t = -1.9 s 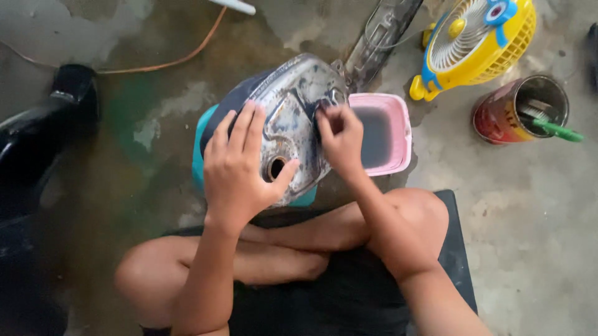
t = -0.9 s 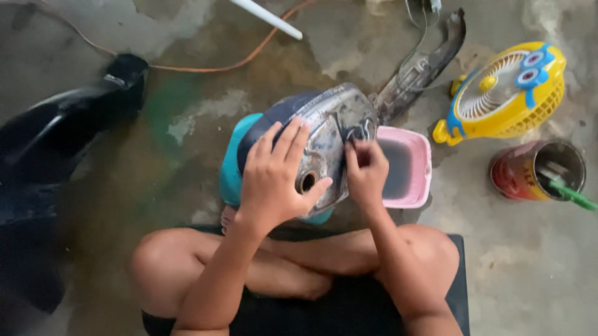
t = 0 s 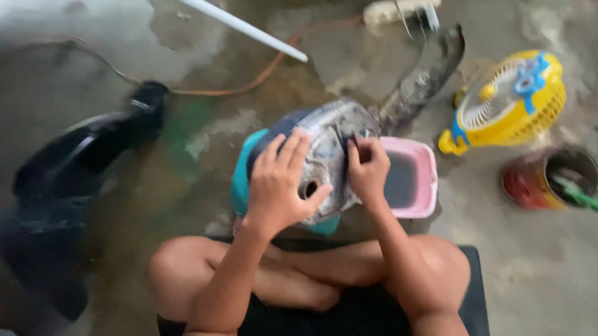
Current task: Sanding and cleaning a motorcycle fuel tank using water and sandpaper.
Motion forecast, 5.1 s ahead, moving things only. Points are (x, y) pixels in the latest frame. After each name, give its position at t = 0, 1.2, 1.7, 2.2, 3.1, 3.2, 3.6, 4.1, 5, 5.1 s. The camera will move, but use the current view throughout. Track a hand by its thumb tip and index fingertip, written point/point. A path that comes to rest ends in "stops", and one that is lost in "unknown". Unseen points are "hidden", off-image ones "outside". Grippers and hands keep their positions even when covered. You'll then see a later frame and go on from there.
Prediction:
small dark piece of sandpaper: (354, 140) (353, 152) (350, 139) (350, 146) (350, 144) (348, 146) (350, 146) (352, 143) (349, 139) (351, 149)
right hand: (351, 142)/(355, 150) (350, 155)/(353, 161) (348, 143)/(352, 148) (348, 151)/(351, 157) (347, 150)/(349, 155) (347, 151)/(349, 156) (349, 150)/(351, 156) (348, 148)/(351, 155) (348, 142)/(351, 149) (349, 154)/(353, 160)

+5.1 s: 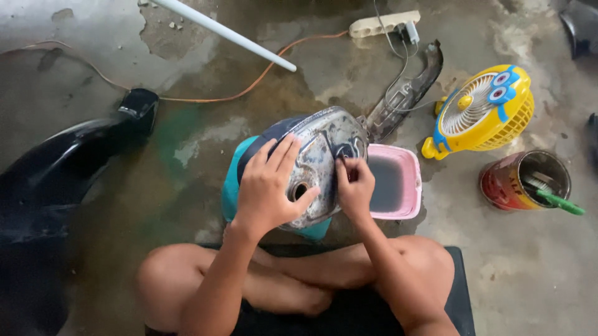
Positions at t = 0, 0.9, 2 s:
small dark piece of sandpaper: (341, 157) (339, 145) (343, 152)
right hand: (339, 161)/(342, 168) (338, 148)/(340, 155) (341, 154)/(343, 160)

